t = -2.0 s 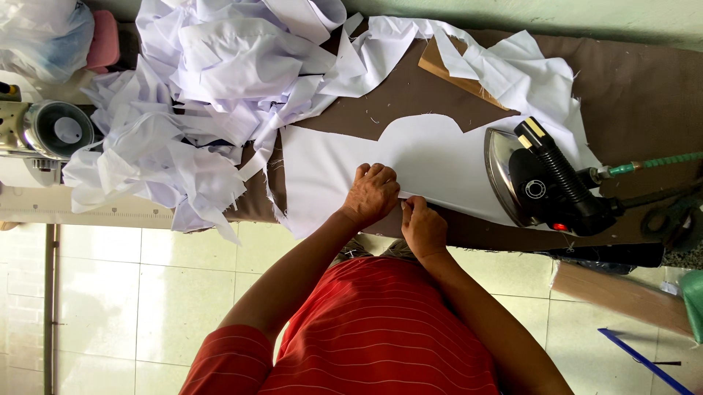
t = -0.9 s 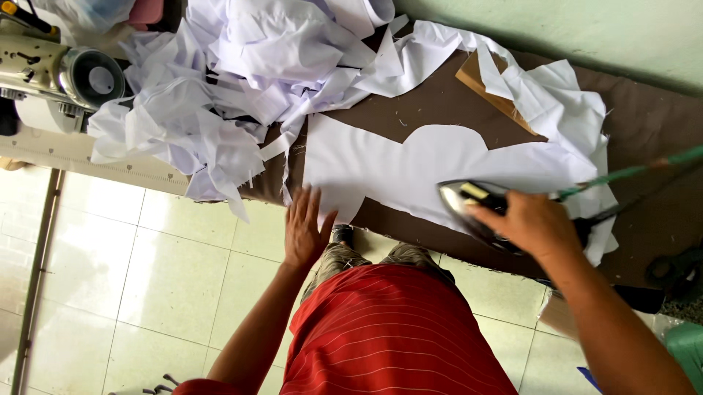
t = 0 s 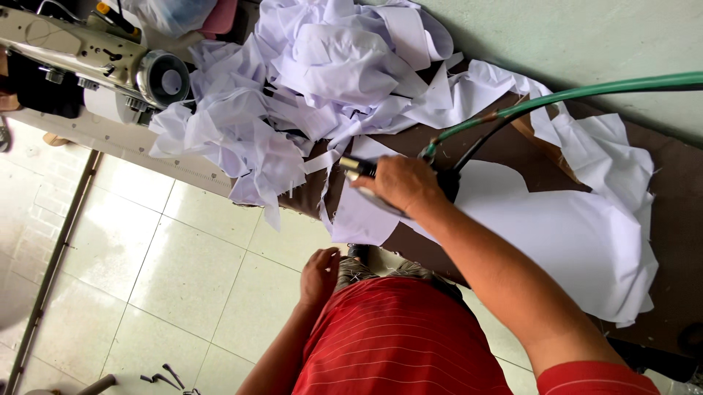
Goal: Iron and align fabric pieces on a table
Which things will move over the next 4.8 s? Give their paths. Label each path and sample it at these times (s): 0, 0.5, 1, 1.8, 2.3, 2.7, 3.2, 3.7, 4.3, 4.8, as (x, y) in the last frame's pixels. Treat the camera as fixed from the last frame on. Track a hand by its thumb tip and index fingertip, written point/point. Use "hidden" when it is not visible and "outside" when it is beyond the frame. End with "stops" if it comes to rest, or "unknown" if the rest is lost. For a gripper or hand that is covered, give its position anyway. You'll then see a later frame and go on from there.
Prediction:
black and silver steam iron: (398, 187) (399, 156) (381, 196) (467, 226) (583, 250) (594, 249) (557, 255) (553, 206) (554, 279) (568, 251)
left hand: (338, 255)/(339, 250) (360, 263)/(361, 231) (350, 267)/(344, 241) (341, 278)/(335, 268) (357, 271)/(352, 262) (358, 273)/(353, 264) (354, 274)/(349, 265) (349, 280)/(343, 271) (356, 276)/(350, 267) (374, 279)/(369, 269)
right hand: (349, 187)/(384, 182) (354, 143)/(394, 144) (331, 203)/(371, 196) (436, 207)/(469, 220) (595, 209)/(609, 248) (620, 209)/(615, 258) (560, 230)/(579, 255) (525, 198)/(563, 201) (542, 284)/(569, 285) (565, 246)/(586, 252)

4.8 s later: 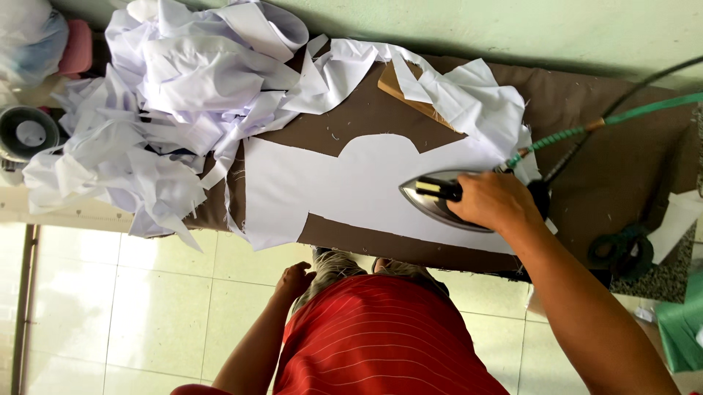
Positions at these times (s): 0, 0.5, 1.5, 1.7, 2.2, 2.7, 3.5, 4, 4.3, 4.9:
black and silver steam iron: (466, 199) (377, 169) (271, 187) (277, 198) (301, 210) (271, 203) (413, 231) (447, 239) (447, 239) (362, 216)
left hand: (315, 274)/(310, 265) (320, 277)/(314, 272) (272, 298)/(268, 294) (292, 279)/(287, 275) (322, 290)/(316, 288) (315, 302)/(310, 300) (332, 279)/(326, 275) (335, 279)/(328, 275) (336, 281)/(330, 277) (330, 276)/(327, 271)
right hand: (449, 196)/(469, 197) (361, 172)/(370, 166) (251, 206)/(270, 201) (257, 215)/(274, 210) (260, 199)/(291, 193) (221, 202)/(262, 193) (393, 231)/(416, 226) (432, 236)/(446, 232) (432, 236)/(446, 232) (327, 212)/(353, 209)

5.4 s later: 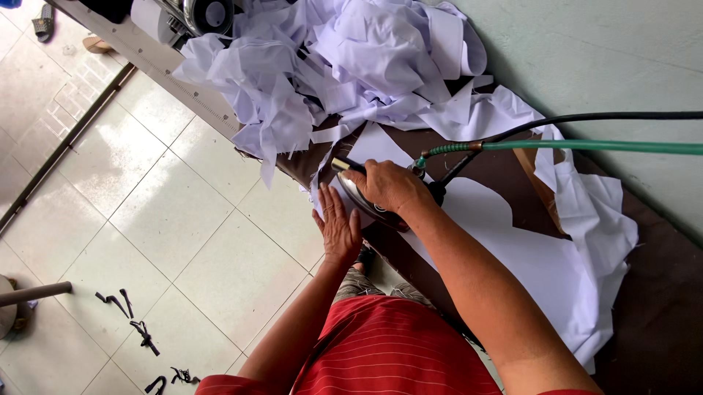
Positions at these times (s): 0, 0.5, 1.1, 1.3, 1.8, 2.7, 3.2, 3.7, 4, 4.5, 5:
black and silver steam iron: (379, 194) (386, 160) (386, 159) (389, 159) (406, 169) (399, 172) (365, 199) (376, 206) (414, 209) (471, 212) (490, 223)
left hand: (357, 210)/(333, 187) (369, 204)/(333, 181) stops
right hand: (349, 168)/(374, 176) (359, 124)/(385, 141) (362, 121)/(386, 138) (366, 120)/(387, 138) (388, 127)/(408, 147) (376, 133)/(399, 151) (328, 168)/(355, 180) (347, 170)/(369, 182) (395, 174)/(413, 190) (467, 173)/(479, 195) (489, 182)/(499, 205)

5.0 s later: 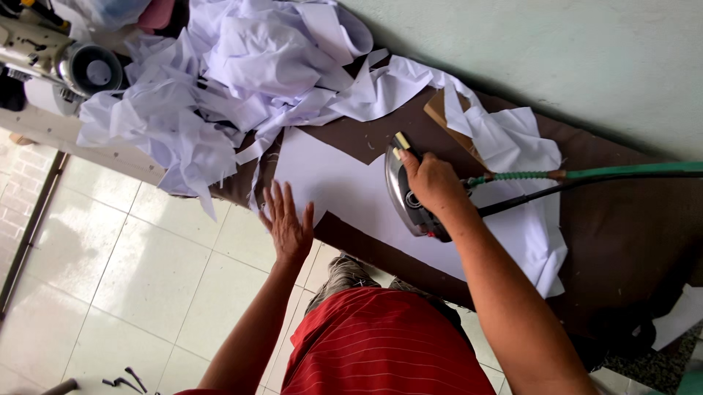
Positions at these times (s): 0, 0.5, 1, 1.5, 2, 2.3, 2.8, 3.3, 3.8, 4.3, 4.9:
black and silver steam iron: (420, 190) (448, 233) (456, 212) (455, 209) (396, 205) (353, 187) (294, 186) (359, 205) (447, 217) (497, 205) (496, 288)
brown wooden block: (453, 123) (467, 128) (445, 114) (365, 186) (287, 155) (278, 151) (235, 237) (295, 159) (317, 154) (392, 202) (470, 189)
left hand: (313, 205)/(287, 183) (450, 142)/(471, 126) (416, 136)/(443, 90) (357, 208)/(366, 179) (294, 178)/(281, 151) (287, 175)/(270, 147) (235, 245)/(238, 230) (303, 181)/(289, 150) (319, 175)/(313, 146) (379, 221)/(397, 202) (451, 208)/(474, 186)
right hand: (403, 153)/(424, 170) (433, 207)/(447, 224) (443, 181)/(459, 199) (444, 173)/(460, 191) (371, 180)/(397, 195) (314, 166)/(345, 175) (244, 177)/(282, 184) (334, 174)/(359, 191) (449, 179)/(458, 208) (510, 163)/(510, 195) (510, 265)/(506, 290)

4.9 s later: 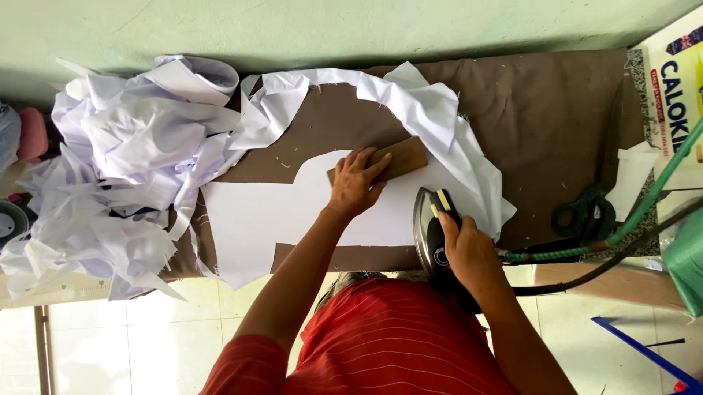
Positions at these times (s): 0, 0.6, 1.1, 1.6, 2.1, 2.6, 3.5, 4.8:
black and silver steam iron: (445, 241) (449, 220) (399, 181) (397, 210) (400, 239) (349, 231) (221, 193) (421, 177)
brown wooden block: (382, 163) (342, 183) (236, 209) (255, 217) (289, 225) (229, 212) (230, 271) (377, 247)
left hand: (383, 185)/(391, 156) (341, 202)/(346, 175) (247, 227)/(228, 206) (260, 237)/(240, 206) (292, 246)/(280, 212) (244, 225)/(211, 212) (245, 282)/(211, 276) (372, 262)/(384, 232)
right hand: (444, 216)/(457, 237) (441, 192)/(456, 207) (372, 185)/(386, 173) (374, 225)/(380, 215) (383, 253)/(388, 244) (327, 241)/(337, 230) (200, 190)/(210, 195) (410, 164)/(428, 162)

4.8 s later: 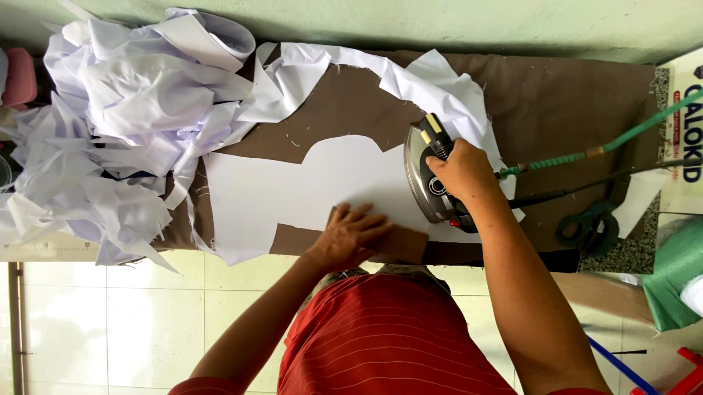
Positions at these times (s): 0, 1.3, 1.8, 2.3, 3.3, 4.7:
black and silver steam iron: (439, 176) (493, 250) (570, 111) (533, 137) hidden hidden
brown wooden block: (384, 240) (383, 223) (425, 216) (252, 192) (278, 179) hidden
small bunch of white fabric scraps: (82, 197) (82, 197) (82, 197) (82, 197) (119, 172) hidden
large crumpled white fabric bundle: (143, 82) (143, 82) (143, 82) (143, 82) (143, 82) (122, 116)
left hand: (378, 255)/(394, 227) (379, 244)/(390, 212) (419, 234)/(425, 201) (265, 207)/(238, 184) (140, 184)/(121, 176) (192, 184)/(146, 168)
right hand: (431, 161)/(448, 161) (477, 247)/(499, 250) (566, 126)/(590, 124) (534, 165)/(544, 178) (289, 204)/(287, 169) (143, 150)/(163, 137)

